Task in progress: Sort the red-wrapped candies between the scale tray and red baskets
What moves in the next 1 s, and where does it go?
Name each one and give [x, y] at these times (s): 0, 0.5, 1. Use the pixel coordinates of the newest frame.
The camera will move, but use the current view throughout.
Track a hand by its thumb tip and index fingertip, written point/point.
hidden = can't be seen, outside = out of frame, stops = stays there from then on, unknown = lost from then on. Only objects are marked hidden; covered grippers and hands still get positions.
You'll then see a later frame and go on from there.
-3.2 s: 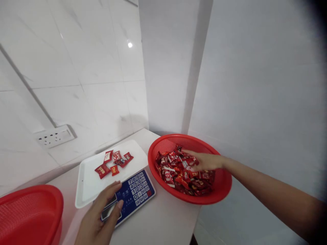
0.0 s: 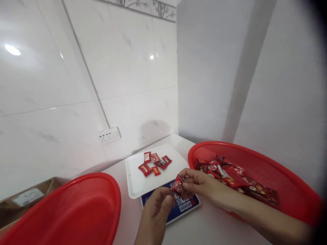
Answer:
red candy with round emblem: [178, 185] [170, 191] [182, 182]
left hand: [171, 194]/[174, 196] [163, 189]/[166, 203] [160, 188]/[165, 201]
right hand: [181, 184]/[179, 184] [172, 188]/[176, 191] [186, 177]/[191, 182]

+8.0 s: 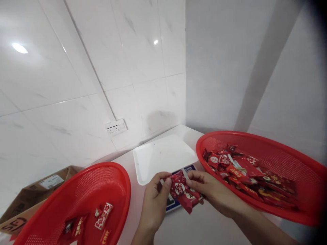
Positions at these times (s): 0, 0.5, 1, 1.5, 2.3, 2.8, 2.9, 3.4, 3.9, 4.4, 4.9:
red candy with white ends: [178, 184] [171, 181] [176, 179] [170, 174] [168, 151] stops
dark red candy with white circle: [190, 199] [188, 196] [189, 193] [184, 190] [170, 175] [171, 181] [171, 181] [157, 154] stops
small red candy: hidden hidden hidden hidden [185, 183] [182, 194] [181, 194] [171, 179] [169, 177] [166, 159] [166, 159]
left hand: [172, 178]/[173, 176] [176, 185]/[176, 178] [172, 182]/[164, 166] [158, 171]/[151, 162] [166, 175]/[162, 165] [167, 177]/[168, 178] [165, 176]/[167, 177] [161, 175]/[159, 169] [168, 180]/[166, 170] [158, 174]/[153, 165] [167, 175]/[160, 167]
right hand: [185, 179]/[187, 186] [184, 178]/[183, 184] [185, 180]/[185, 180] [177, 173]/[181, 178] [178, 175]/[176, 162] [173, 182]/[177, 190] [172, 183]/[178, 192] [168, 171]/[166, 164] [174, 180]/[168, 173] [171, 170]/[170, 161] [250, 190]/[239, 183]

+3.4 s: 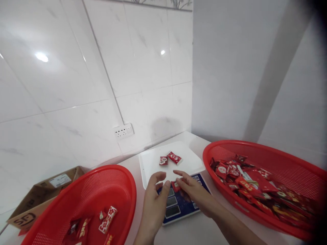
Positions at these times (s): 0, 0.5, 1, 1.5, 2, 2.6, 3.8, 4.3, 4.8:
small red candy: [176, 186] [175, 183] [171, 165] stops
red candy with white circle: hidden hidden hidden hidden hidden hidden [204, 182] [206, 212] outside
left hand: [168, 180]/[165, 174] [175, 186]/[173, 176] [165, 178]/[160, 169] [174, 180]/[167, 172] [179, 183]/[172, 177] [182, 186]/[176, 181] [167, 176]/[165, 172] [181, 192]/[175, 185] [201, 242]/outside
right hand: [175, 176]/[172, 170] [181, 186]/[175, 178] [177, 176]/[176, 167] [261, 203]/[249, 194] [247, 176]/[246, 175] [248, 159]/[245, 155] [205, 182]/[203, 176] [209, 211]/[200, 206] [207, 237]/[193, 226]

